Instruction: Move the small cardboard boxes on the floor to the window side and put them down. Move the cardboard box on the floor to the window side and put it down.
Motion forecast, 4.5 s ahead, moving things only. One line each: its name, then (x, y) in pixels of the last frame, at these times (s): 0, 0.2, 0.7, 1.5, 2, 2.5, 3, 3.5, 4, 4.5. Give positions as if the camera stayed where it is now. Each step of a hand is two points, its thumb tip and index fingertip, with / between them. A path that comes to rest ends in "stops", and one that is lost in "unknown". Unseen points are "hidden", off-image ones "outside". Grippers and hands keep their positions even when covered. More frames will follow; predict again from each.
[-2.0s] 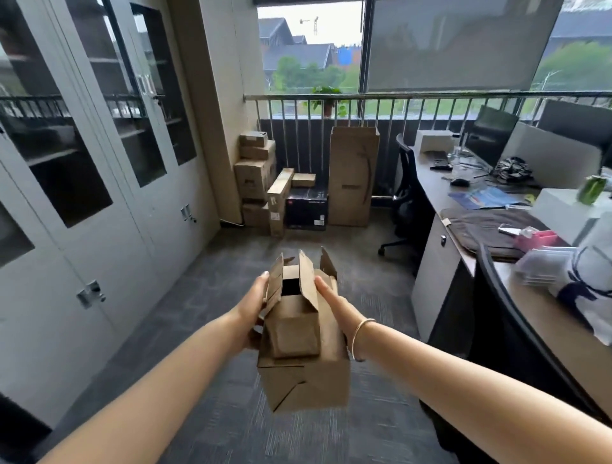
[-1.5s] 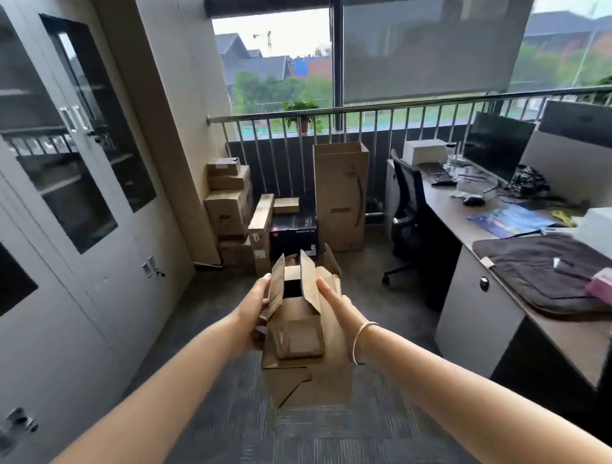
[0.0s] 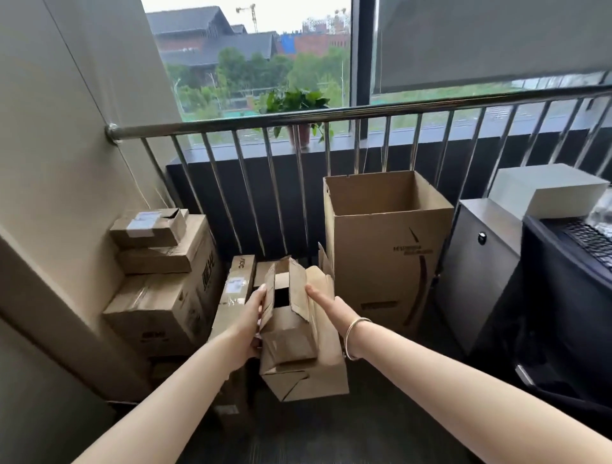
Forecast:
stack of small open cardboard boxes: (297, 327) (299, 283) (300, 240) (307, 254) (310, 265) (312, 269) (308, 260) stops
left hand: (266, 282)/(283, 305) (272, 244)/(288, 260) (280, 210)/(291, 223) (293, 236)/(299, 241) (297, 248)/(303, 255) (299, 245)/(299, 264) (297, 239)/(302, 247) (294, 229)/(299, 238) (300, 214)/(304, 226) (366, 251)/(375, 266)
right hand: (305, 276)/(330, 291) (304, 234)/(324, 253) (296, 198)/(312, 219) (308, 234)/(313, 241) (310, 244)/(314, 253) (312, 246)/(316, 253) (311, 243)/(319, 249) (301, 229)/(314, 235) (302, 216)/(316, 223) (360, 262)/(382, 272)

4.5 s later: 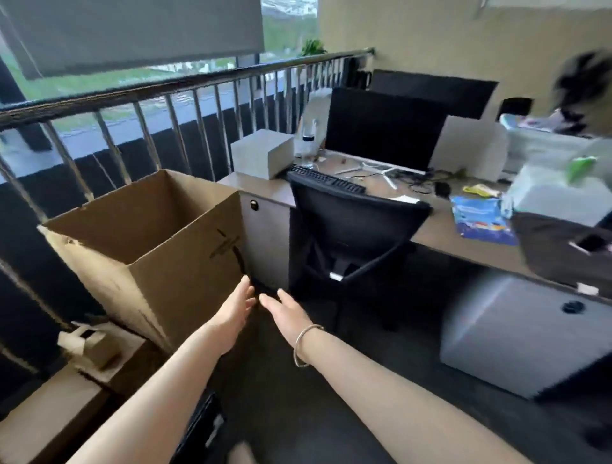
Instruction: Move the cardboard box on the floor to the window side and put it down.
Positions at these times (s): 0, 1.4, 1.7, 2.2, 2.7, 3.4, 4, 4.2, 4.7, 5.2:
left hand: (247, 277)/(255, 285) outside unknown

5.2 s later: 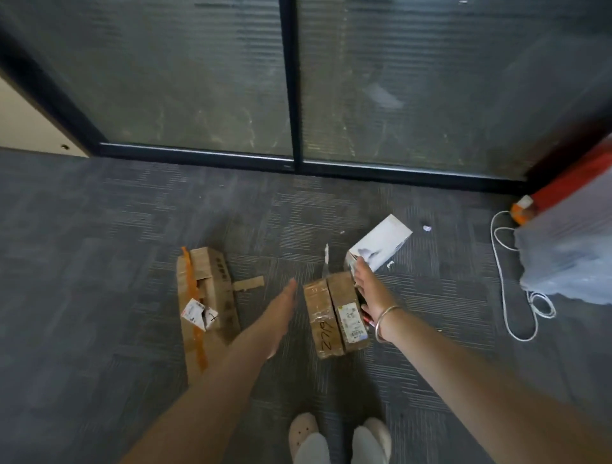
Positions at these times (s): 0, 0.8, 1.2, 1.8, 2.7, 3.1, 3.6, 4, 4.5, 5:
clear-taped cardboard box with white label: (336, 315) (334, 315) (330, 318) (323, 274) outside hidden hidden hidden hidden hidden
left hand: (296, 279)/(294, 289) (337, 321)/(322, 324) (337, 323)/(311, 326) (333, 278)/(276, 281) outside unknown
right hand: (354, 251)/(351, 271) (350, 313)/(361, 310) (338, 319)/(357, 311) (337, 277)/(354, 274) outside unknown

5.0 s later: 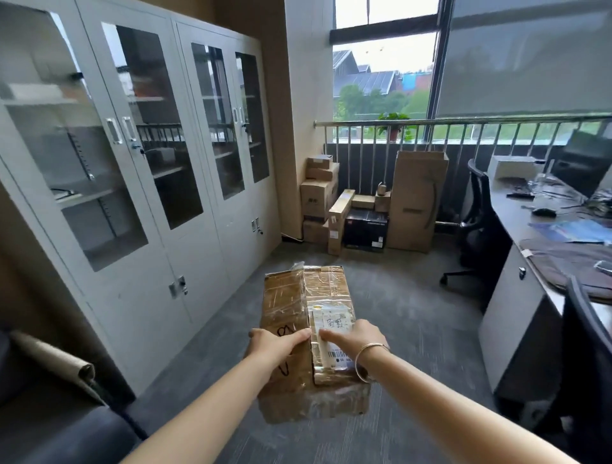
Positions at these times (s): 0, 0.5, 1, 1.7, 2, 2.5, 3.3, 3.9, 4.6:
clear-taped cardboard box with white label: (310, 338) (327, 240) (337, 197) (346, 170) (346, 164) (355, 162) (364, 179) (363, 186) (364, 186)
left hand: (310, 323)/(247, 326) (325, 228)/(290, 234) (337, 189)/(314, 193) (347, 165)/(329, 170) (347, 158)/(331, 163) (354, 158)/(341, 163) (363, 177)/(353, 181) (362, 184)/(355, 187) (364, 185)/(357, 186)
right hand: (317, 328)/(339, 337) (330, 228)/(345, 237) (340, 189)/(349, 197) (349, 163)/(355, 168) (348, 157)/(354, 162) (356, 157)/(362, 162) (366, 176)/(371, 179) (365, 185)/(370, 187) (366, 186)/(371, 187)

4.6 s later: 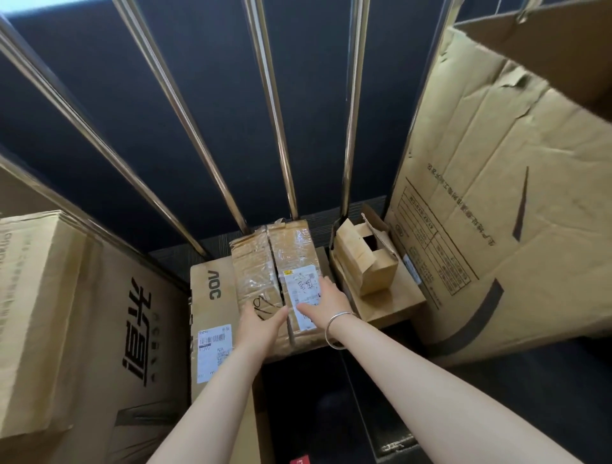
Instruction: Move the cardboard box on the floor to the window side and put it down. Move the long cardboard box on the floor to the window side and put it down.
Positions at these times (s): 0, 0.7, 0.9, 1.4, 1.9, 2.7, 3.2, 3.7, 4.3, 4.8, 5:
left hand: (287, 303)/(246, 297) (335, 413)/(273, 342) unknown
right hand: (296, 302)/(316, 278) (341, 444)/(393, 366) unknown

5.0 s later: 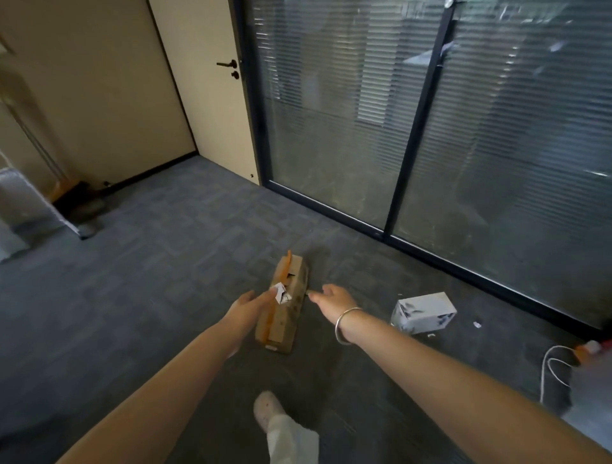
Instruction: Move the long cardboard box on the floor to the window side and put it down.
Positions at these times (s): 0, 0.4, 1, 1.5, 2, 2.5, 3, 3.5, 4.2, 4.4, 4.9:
long cardboard box with orange tape: (283, 303) (283, 303) (283, 303) (280, 302) (280, 296) (277, 239) (275, 176) (287, 155) (387, 194) (458, 257) hidden
left hand: (275, 282)/(259, 289) (265, 210)/(255, 221) (270, 259)/(262, 267) (273, 291)/(259, 298) (277, 278)/(266, 287) (276, 212)/(264, 228) (274, 135)/(260, 159) (285, 117)/(266, 129) (386, 145)/(373, 142) (480, 203)/(457, 188) unknown
right hand: (308, 290)/(320, 285) (275, 215)/(281, 220) (281, 261)/(287, 266) (280, 301)/(293, 301) (278, 294)/(291, 291) (274, 232)/(284, 231) (273, 161)/(287, 164) (280, 132)/(298, 142) (375, 147)/(413, 175) (458, 207)/(513, 231) unknown

